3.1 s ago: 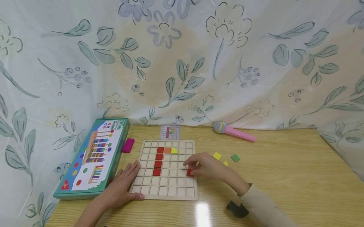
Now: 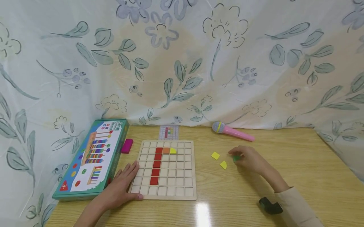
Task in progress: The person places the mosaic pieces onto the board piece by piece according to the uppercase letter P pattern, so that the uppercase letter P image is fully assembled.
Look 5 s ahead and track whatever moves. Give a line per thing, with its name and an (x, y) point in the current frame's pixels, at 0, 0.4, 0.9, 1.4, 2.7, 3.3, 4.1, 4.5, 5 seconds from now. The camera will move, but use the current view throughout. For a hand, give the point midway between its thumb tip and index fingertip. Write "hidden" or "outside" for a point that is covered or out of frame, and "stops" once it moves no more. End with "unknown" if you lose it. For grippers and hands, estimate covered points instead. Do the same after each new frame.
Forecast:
green square tile: (236, 158) (231, 158) (209, 158) (187, 161) (164, 165) stops
yellow quarter-circle tile: (224, 165) (224, 165) (224, 165) (224, 165) (224, 165) (224, 166) (224, 167) (219, 167) (198, 164)
right hand: (234, 158) (231, 155) (209, 155) (185, 159) (162, 163) (186, 159) (223, 167) (220, 164) (197, 162)

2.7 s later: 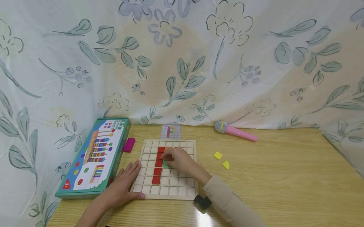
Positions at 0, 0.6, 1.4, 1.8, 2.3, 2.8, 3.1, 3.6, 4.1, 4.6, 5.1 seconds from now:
yellow quarter-circle tile: (226, 165) (227, 166) (227, 167) (222, 167) (200, 163) (180, 164) (174, 164) stops
right hand: (164, 162) (189, 159) (226, 167) (223, 164) (200, 161) (178, 162) (173, 162) (171, 162) (192, 154) (218, 154) (213, 155)

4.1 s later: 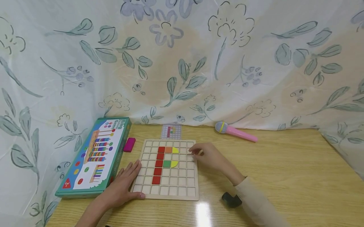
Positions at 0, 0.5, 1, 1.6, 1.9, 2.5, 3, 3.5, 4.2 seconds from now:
yellow square tile: (218, 155) (218, 155) (213, 156) (201, 156) (201, 158) (201, 162) (200, 160) (176, 152) (175, 157)
right hand: (192, 154) (218, 155) (213, 156) (200, 155) (194, 152) (201, 162) (200, 158) (177, 151) (172, 154)

